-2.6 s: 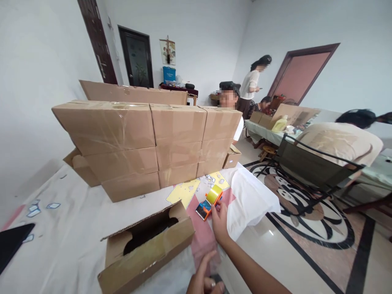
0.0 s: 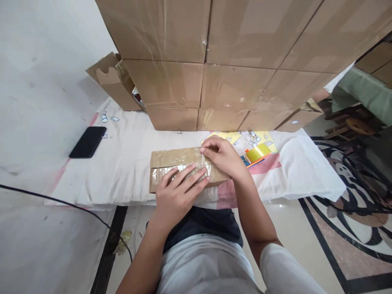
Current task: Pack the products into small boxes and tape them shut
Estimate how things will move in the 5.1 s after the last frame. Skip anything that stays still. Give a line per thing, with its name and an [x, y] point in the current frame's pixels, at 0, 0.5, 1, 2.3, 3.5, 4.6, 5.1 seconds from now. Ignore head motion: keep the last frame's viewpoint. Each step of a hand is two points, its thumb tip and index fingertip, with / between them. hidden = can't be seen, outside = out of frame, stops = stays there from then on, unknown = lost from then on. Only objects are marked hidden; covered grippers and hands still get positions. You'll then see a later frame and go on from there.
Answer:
small brown cardboard box: [189, 168] [188, 168] [187, 169] [186, 178] hidden hidden hidden
small brown cardboard box: [115, 83] [115, 83] [115, 83] [115, 83] [115, 83] [113, 69] [8, 97]
white patterned product packet: [137, 96] [137, 96] [137, 96] hidden hidden [125, 75] [108, 115]
left hand: [198, 184]/[209, 179] [198, 184]/[208, 180] [199, 184]/[208, 180] [199, 194]/[205, 192] [192, 189]/[199, 184] [126, 80]/[107, 71] [69, 141]/[13, 140]
right hand: [201, 149]/[202, 153] [203, 149]/[206, 148] [203, 148]/[199, 148] [210, 148]/[209, 158] unknown

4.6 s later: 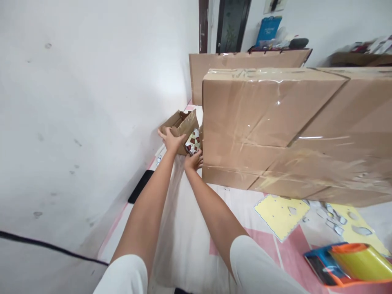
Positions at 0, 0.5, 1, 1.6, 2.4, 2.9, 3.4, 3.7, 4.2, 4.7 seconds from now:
orange and blue tape dispenser with yellow roll: [349, 265] [349, 265] [349, 265] [349, 265] outside hidden hidden hidden hidden hidden
small brown cardboard box: [179, 131] [129, 194] outside [263, 291] outside outside outside outside outside [253, 243]
white patterned product packet: [194, 143] [197, 197] hidden hidden hidden hidden hidden hidden hidden hidden
left hand: [185, 136]/[173, 130] [145, 218]/[111, 221] outside [215, 283]/[202, 247] outside/[277, 275] outside outside outside outside/[233, 271] [240, 265]/[237, 235]
right hand: [189, 155]/[197, 150] [202, 228]/[202, 213] unknown

